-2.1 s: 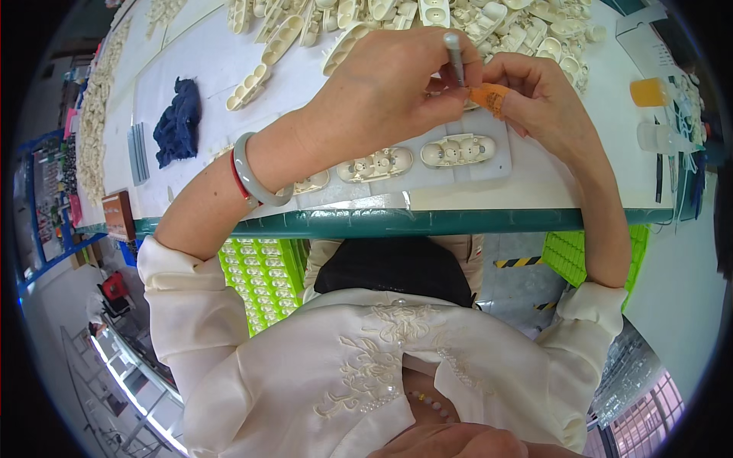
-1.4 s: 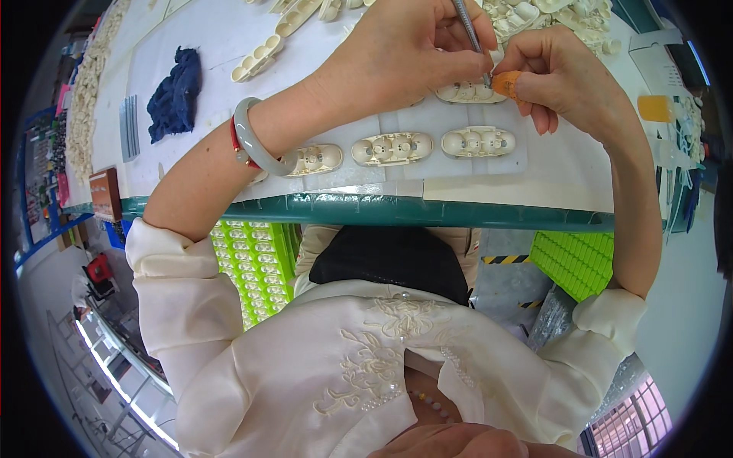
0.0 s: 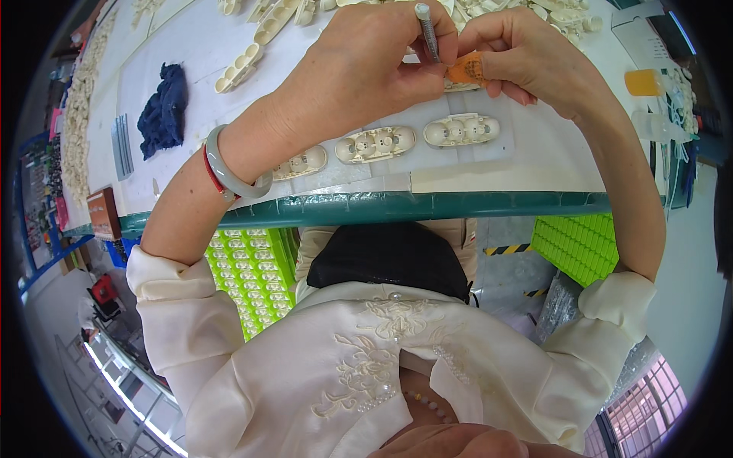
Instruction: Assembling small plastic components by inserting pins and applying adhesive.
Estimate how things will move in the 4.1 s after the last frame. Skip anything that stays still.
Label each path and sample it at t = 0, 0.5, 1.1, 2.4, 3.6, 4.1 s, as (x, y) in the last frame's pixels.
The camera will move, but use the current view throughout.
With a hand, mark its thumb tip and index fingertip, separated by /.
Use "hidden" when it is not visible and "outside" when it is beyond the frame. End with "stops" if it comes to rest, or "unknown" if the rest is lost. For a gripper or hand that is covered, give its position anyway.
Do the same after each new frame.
thin silver metal rod: (428, 34) (330, 18) (373, 41) (324, 48) (252, 66) (261, 70)
left hand: (430, 71)/(438, 57) (340, 43)/(342, 24) (377, 77)/(371, 62) (353, 82)/(349, 76) (285, 88)/(285, 65) (285, 97)/(286, 91)
right hand: (475, 63)/(455, 58) (445, 66)/(451, 69) (470, 69)/(457, 68) (396, 72)/(401, 69) (376, 70)/(367, 73) (383, 71)/(375, 73)

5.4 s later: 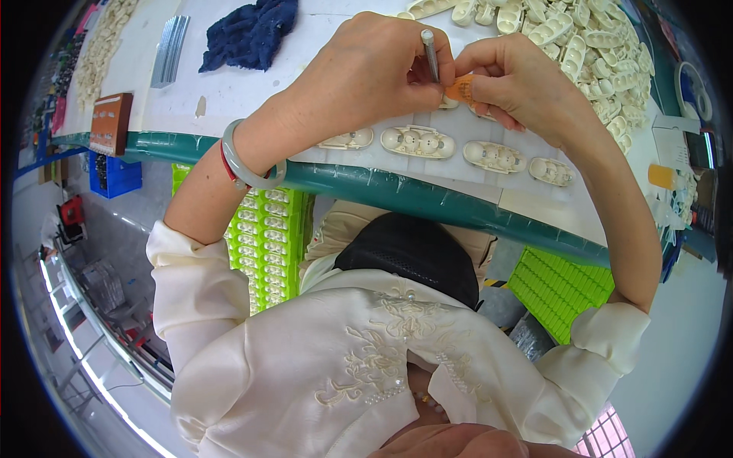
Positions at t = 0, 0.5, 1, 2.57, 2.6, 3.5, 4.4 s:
thin silver metal rod: (432, 57) (409, 34) hidden (481, 57) (484, 49) (494, 77) (391, 20)
left hand: (425, 87)/(432, 80) (419, 73)/(425, 66) (422, 7)/outside (489, 73)/(488, 65) (489, 67)/(489, 61) (483, 98)/(491, 89) (403, 46)/(410, 25)
right hand: (463, 90)/(450, 90) (460, 78)/(446, 82) (430, 83)/(442, 86) (518, 121)/(523, 105) (517, 121)/(522, 105) (518, 116)/(513, 108) (499, 99)/(498, 102)

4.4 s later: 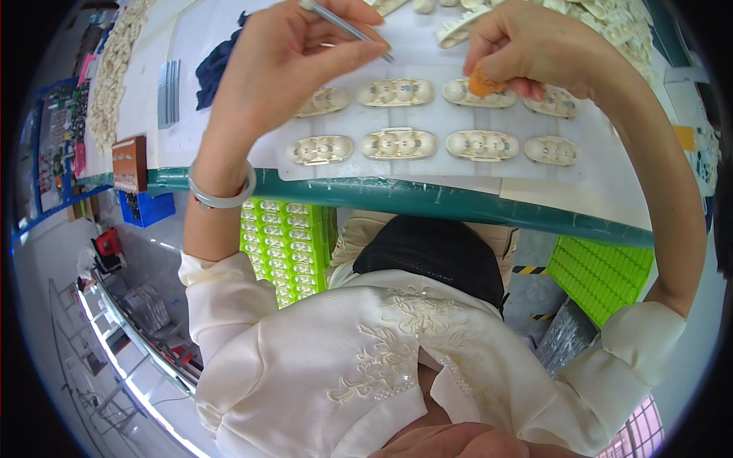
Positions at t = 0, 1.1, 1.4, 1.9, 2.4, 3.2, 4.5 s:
thin silver metal rod: (346, 27) (397, 48) (398, 64) (329, 36) (368, 54) (366, 67) (317, 70)
left hand: (364, 49)/(367, 27) (407, 83)/(402, 65) (401, 88)/(402, 72) (349, 40)/(334, 28) (381, 85)/(377, 71) (371, 89)/(377, 77) (326, 93)/(322, 84)
right hand: (482, 80)/(483, 84) (510, 83)/(496, 76) (442, 83)/(426, 82) (420, 82)/(423, 93) (435, 74)/(426, 79) (413, 76)/(404, 83) (413, 79)/(411, 80)

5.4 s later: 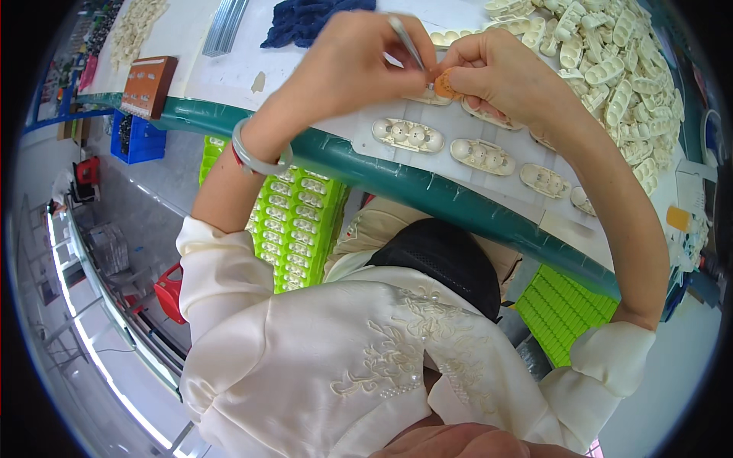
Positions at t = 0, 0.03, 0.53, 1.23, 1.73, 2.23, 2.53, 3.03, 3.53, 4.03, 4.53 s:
thin silver metal rod: (409, 45) (392, 28) (374, 44) (380, 57) (383, 58) (324, 24) (285, 81) (572, 179) (589, 173) (586, 165) (579, 168)
left hand: (416, 69)/(417, 59) (412, 63)/(412, 54) (396, 70)/(395, 49) (397, 85)/(395, 75) (396, 83)/(398, 75) (358, 44)/(355, 37) (310, 95)/(309, 71) (567, 195)/(577, 177) (585, 196)/(587, 181) (586, 189)/(593, 177) (578, 194)/(580, 180)
right hand: (447, 86)/(445, 92) (446, 85)/(446, 92) (443, 84)/(457, 84) (429, 75)/(425, 76) (430, 77)/(428, 79) (416, 74)/(412, 80) (426, 77)/(418, 81) (606, 209)/(606, 180) (583, 217)/(589, 194) (596, 207)/(586, 202) (595, 205)/(586, 198)

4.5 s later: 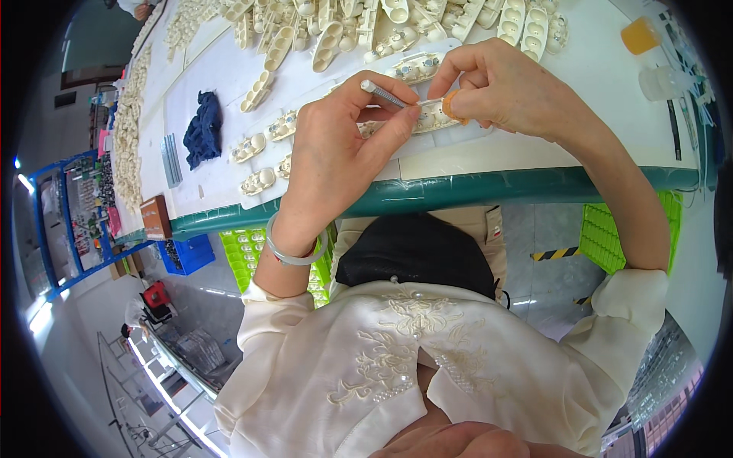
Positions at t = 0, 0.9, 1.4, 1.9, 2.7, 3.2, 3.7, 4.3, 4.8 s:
thin silver metal rod: (388, 96) (393, 104) (345, 123) (339, 118) (354, 118) (319, 122) (342, 109) (340, 114) (248, 121)
left hand: (412, 118)/(406, 103) (411, 120)/(406, 103) (366, 137)/(356, 121) (361, 132)/(350, 117) (371, 133)/(360, 115) (339, 133)/(330, 117) (355, 131)/(345, 119) (352, 134)/(345, 120) (275, 121)/(266, 109)
right hand: (449, 110)/(452, 109) (440, 105)/(437, 108) (442, 108)/(446, 111) (449, 109)/(449, 111) (392, 126)/(391, 127) (385, 125)/(392, 126) (380, 127)/(390, 127) (384, 123)/(391, 125) (369, 126)/(378, 127)

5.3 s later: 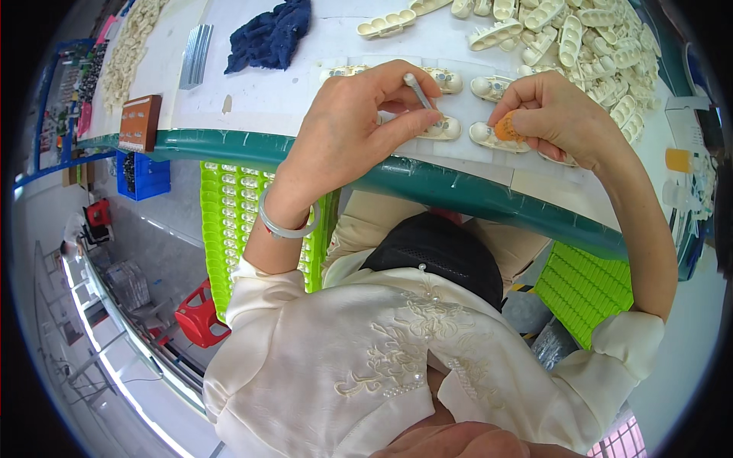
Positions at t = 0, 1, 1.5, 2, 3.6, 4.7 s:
thin silver metal rod: (421, 97) (429, 94) (422, 105) (422, 106) (403, 112) (343, 105)
left hand: (429, 121)/(427, 100) (429, 115)/(417, 110) (433, 124)/(431, 109) (424, 123)/(425, 109) (412, 126)/(411, 111) (358, 118)/(352, 93)

